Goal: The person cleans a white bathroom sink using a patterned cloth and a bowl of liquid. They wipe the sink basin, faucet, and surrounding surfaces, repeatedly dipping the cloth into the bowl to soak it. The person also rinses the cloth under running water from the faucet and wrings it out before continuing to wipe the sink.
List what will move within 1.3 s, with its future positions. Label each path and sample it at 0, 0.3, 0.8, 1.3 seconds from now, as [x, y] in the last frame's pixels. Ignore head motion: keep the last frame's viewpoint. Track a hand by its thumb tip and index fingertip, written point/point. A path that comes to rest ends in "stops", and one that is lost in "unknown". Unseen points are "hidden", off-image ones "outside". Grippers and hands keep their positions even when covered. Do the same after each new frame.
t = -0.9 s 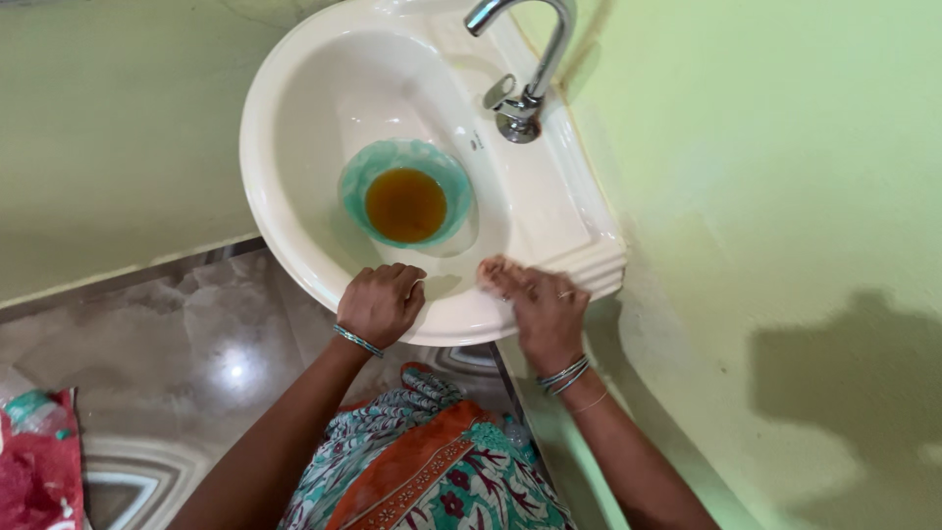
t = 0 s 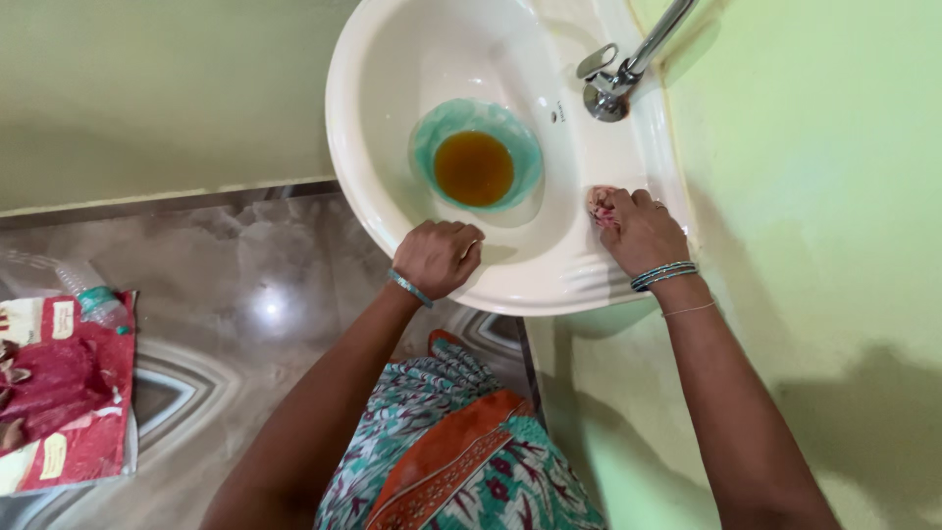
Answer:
pink patterned cloth: [602, 206] [575, 232] [493, 280] [392, 233]
left hand: [475, 246]/[475, 243] [476, 236]/[477, 229] [335, 207]/[348, 187] [311, 217]/[325, 184]
right hand: [608, 228]/[613, 199] [580, 262]/[587, 230] [483, 312]/[489, 288] [398, 274]/[369, 242]

